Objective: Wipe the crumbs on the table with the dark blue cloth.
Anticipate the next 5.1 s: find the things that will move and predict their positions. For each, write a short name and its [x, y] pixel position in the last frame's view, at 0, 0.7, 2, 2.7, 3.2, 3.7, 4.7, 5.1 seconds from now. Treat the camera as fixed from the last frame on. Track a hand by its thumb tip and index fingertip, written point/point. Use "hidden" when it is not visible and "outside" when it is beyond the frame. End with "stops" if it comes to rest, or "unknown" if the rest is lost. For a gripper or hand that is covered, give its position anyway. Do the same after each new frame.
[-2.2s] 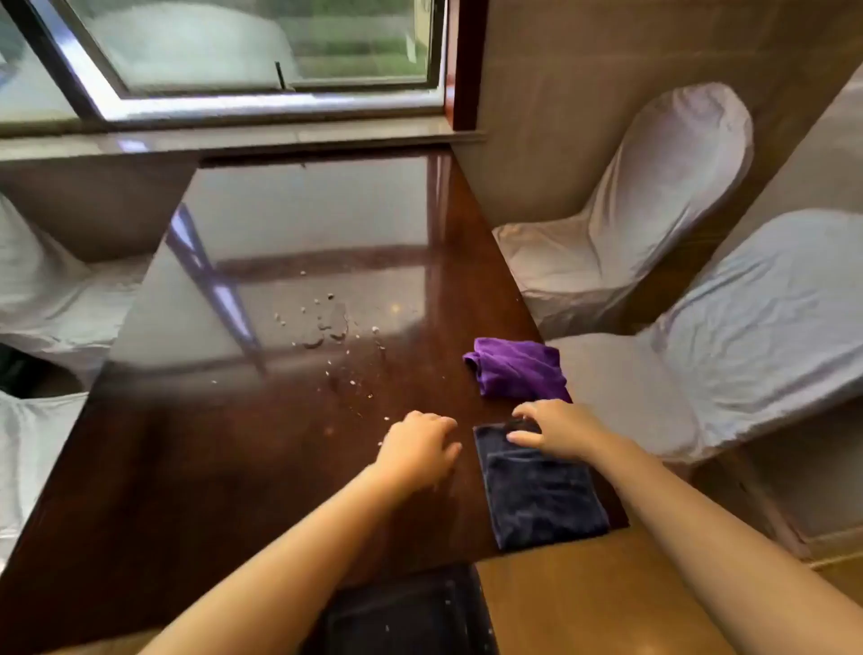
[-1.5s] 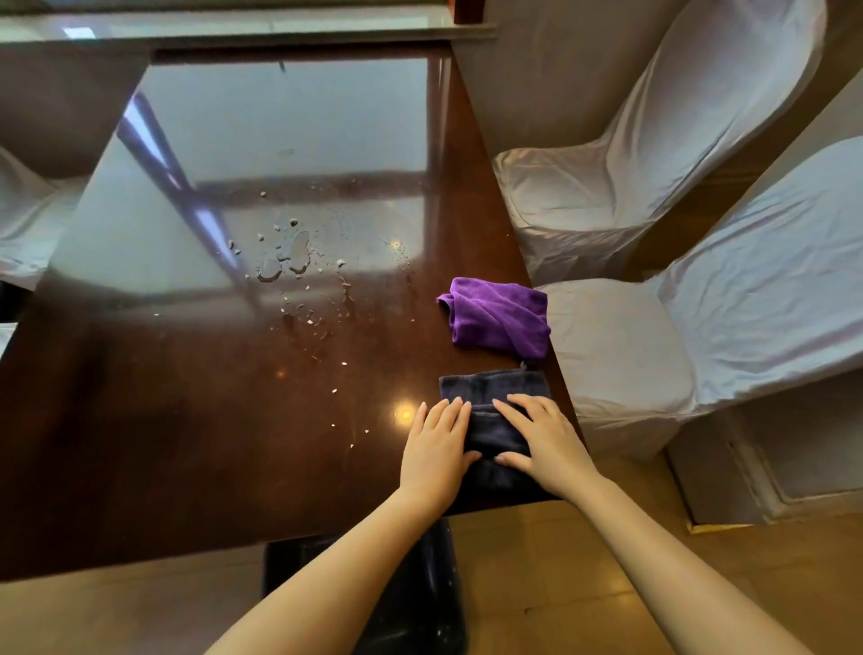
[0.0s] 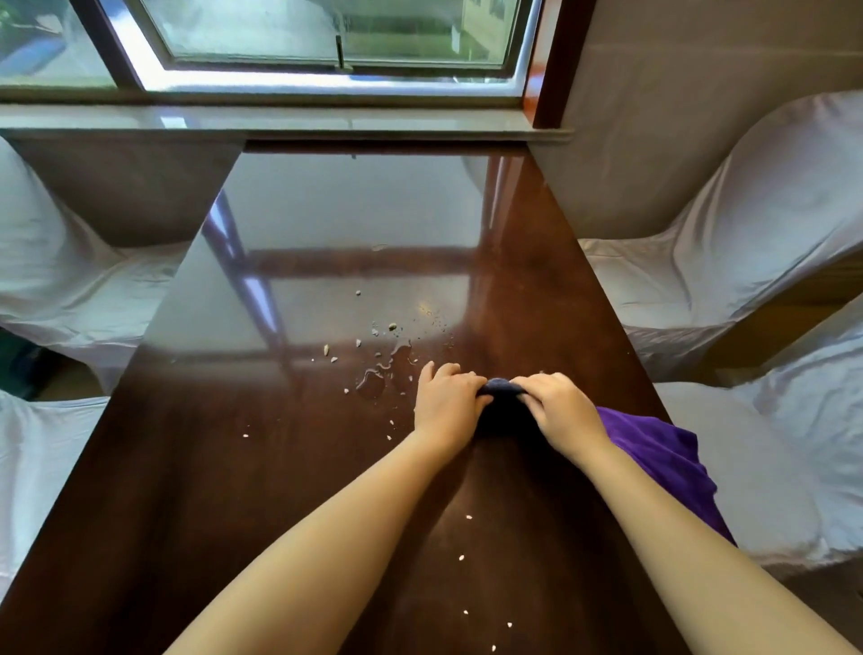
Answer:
dark blue cloth: [502, 402] [503, 398] [406, 281] [339, 306] [324, 369] [265, 387] [391, 434] [409, 452]
white crumbs: [384, 365] [384, 365] [384, 365] [370, 381] [395, 410] [399, 395] [432, 488] [458, 505]
left hand: [488, 392]/[484, 380] [270, 380]/[254, 351] [275, 356]/[262, 327] [272, 355]/[265, 330] [236, 391]/[237, 362] [189, 466]/[172, 432] [296, 481]/[245, 452] [297, 488]/[241, 462]
right hand: [524, 392]/[513, 378] [472, 396]/[480, 364] [394, 279]/[394, 259] [327, 311]/[315, 292] [314, 380]/[296, 358] [251, 396]/[233, 373] [383, 447]/[358, 432] [389, 461]/[366, 438]

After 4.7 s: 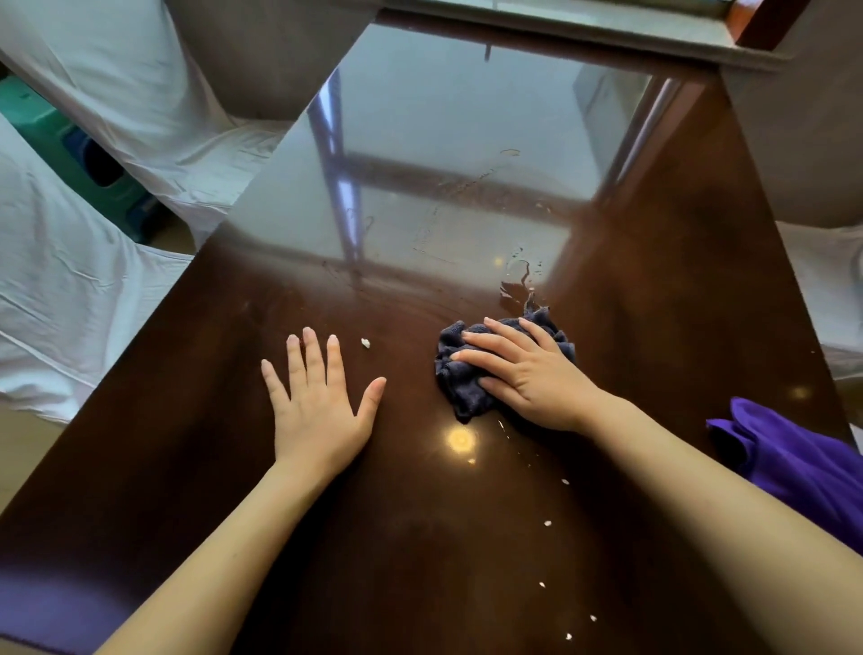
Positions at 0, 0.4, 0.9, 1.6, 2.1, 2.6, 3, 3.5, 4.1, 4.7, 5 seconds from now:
dark blue cloth: [499, 359] [515, 384] [403, 291] [460, 374] [448, 331] [498, 291] [544, 381] [570, 494] [523, 398] [518, 525] [550, 623]
white crumbs: [526, 435] [558, 465] [528, 380] [526, 438] [546, 436] [546, 436] [550, 469] [556, 585] [536, 584] [495, 653] outside
left hand: [378, 379]/[328, 334] [379, 387]/[323, 343] [350, 388]/[299, 343] [355, 389]/[297, 343] [357, 391]/[301, 344] [371, 400]/[331, 347] [389, 445]/[348, 381] [394, 475]/[354, 407] [393, 471]/[354, 405] [401, 502]/[368, 427] [417, 574]/[384, 487]
right hand: [480, 373]/[454, 347] [484, 390]/[463, 357] [373, 292]/[358, 267] [438, 393]/[411, 355] [427, 342]/[402, 315] [476, 302]/[458, 275] [516, 397]/[495, 358] [529, 513]/[518, 458] [492, 389]/[485, 356] [485, 539]/[464, 488] [507, 629]/[490, 567]

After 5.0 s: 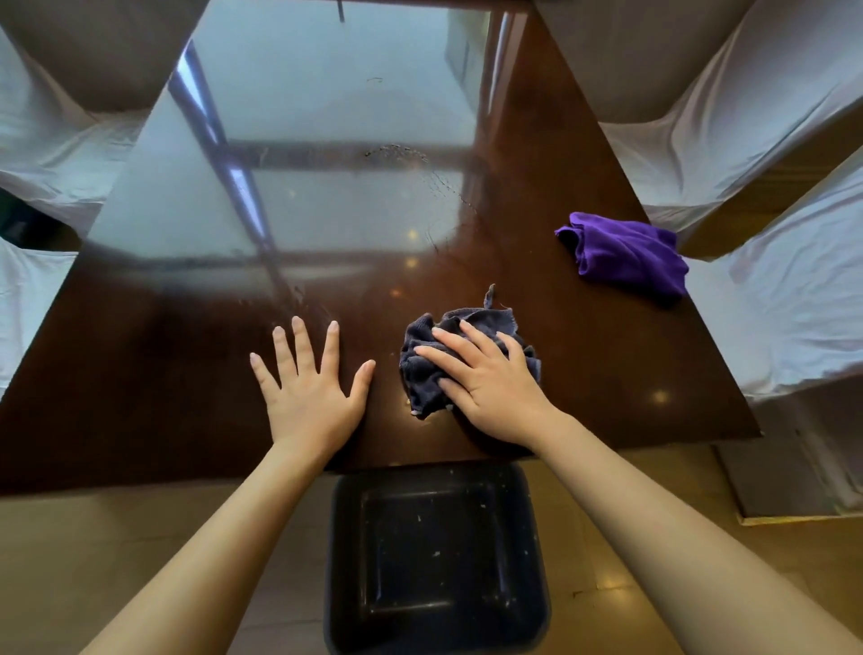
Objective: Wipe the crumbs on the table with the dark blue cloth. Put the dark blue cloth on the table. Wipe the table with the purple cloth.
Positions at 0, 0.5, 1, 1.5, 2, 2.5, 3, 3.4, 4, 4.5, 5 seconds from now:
dark blue cloth: [467, 361] [480, 391] [520, 351] [467, 435] [437, 506] [455, 505] [505, 447] [598, 333] [660, 338] [665, 350] [665, 350]
purple cloth: [624, 253] [624, 253] [624, 253] [624, 253] [624, 253] [624, 253] [624, 253] [624, 253] [624, 253] [611, 253] [556, 257]
white crumbs: [421, 412] [475, 496] [461, 578] [461, 578] [461, 578] [461, 578] [461, 578] [461, 578] hidden hidden hidden
left hand: [368, 363]/[328, 319] [378, 379]/[335, 335] [379, 379]/[336, 336] [378, 379]/[337, 335] [377, 380]/[337, 335] [378, 379]/[338, 337] [513, 424]/[509, 361] [596, 338]/[605, 256] [641, 363]/[643, 306] [629, 290]/[597, 257] [403, 274]/[374, 248]
right hand: [440, 374]/[419, 341] [463, 383]/[448, 356] [492, 362]/[482, 327] [438, 457]/[425, 419] [428, 528]/[408, 489] [468, 508]/[450, 467] [504, 426]/[471, 393] [609, 337]/[592, 284] [651, 363]/[640, 312] [638, 264]/[633, 226] [559, 263]/[546, 233]

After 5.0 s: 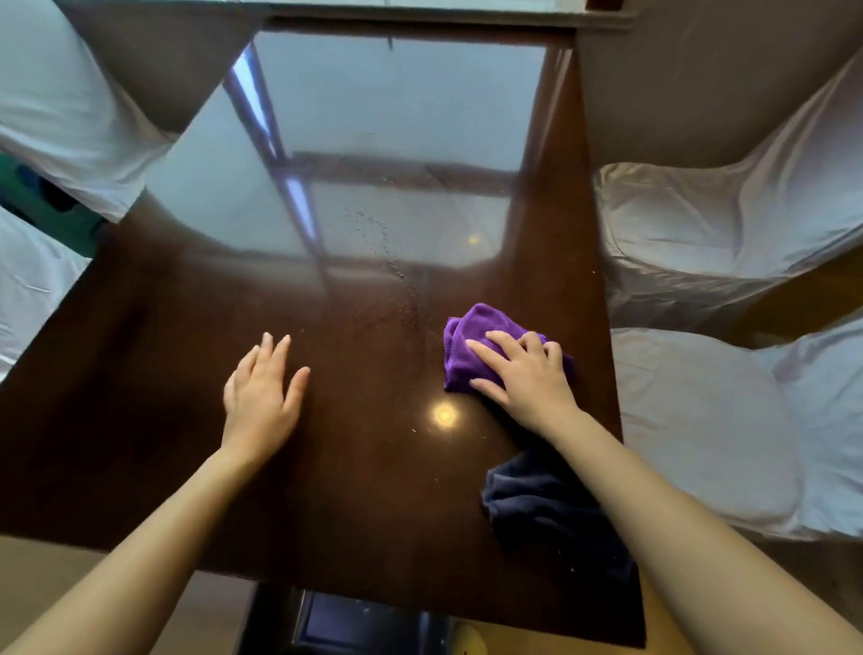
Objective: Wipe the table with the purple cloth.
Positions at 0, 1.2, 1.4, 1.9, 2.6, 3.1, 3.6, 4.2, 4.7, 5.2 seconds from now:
purple cloth: [499, 354] [388, 224] [353, 224] [401, 177] [303, 182] [391, 163] [315, 200] [301, 291] [253, 454] [239, 240]
left hand: [301, 371]/[284, 338] [239, 253]/[222, 225] [238, 252]/[222, 225] [239, 250]/[225, 226] [237, 249]/[223, 222] [237, 250]/[221, 221] [239, 251]/[228, 226] [214, 297]/[211, 267] [162, 360]/[158, 322] [146, 376]/[143, 339]
right hand: [473, 377]/[473, 338] [349, 218]/[360, 198] [312, 226]/[317, 205] [363, 171]/[379, 155] [271, 182]/[273, 166] [356, 155]/[369, 142] [281, 197]/[276, 192] [260, 302]/[255, 281] [196, 485]/[203, 439] [187, 243]/[196, 226]

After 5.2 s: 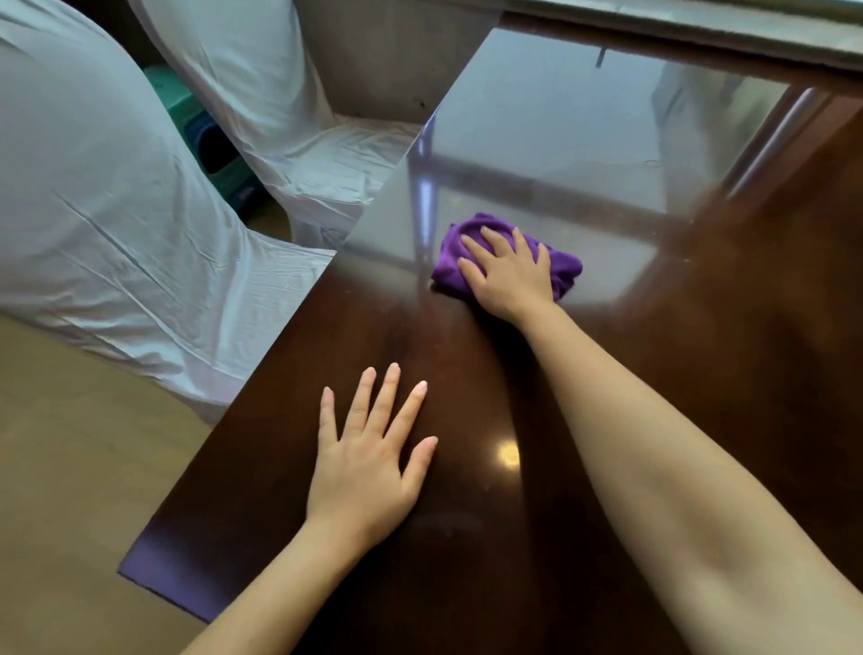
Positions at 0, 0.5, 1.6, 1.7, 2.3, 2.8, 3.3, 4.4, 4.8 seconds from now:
purple cloth: [502, 262] [480, 279] outside [725, 574] [764, 358] [823, 648] outside [780, 461] [701, 653]
left hand: [428, 438]/[418, 380] [427, 438]/[415, 379] [562, 593]/[527, 503] [560, 592]/[526, 503] [560, 589]/[529, 504] [564, 591]/[526, 504] [565, 594]/[527, 503] [569, 591]/[533, 499] [582, 610]/[548, 505]
right hand: [461, 258]/[462, 237] [441, 281]/[439, 257] outside/[644, 626] [672, 598]/[661, 527] [724, 359]/[723, 328] outside/[756, 589] outside/[711, 626] [729, 454]/[739, 414] outside/[639, 590]

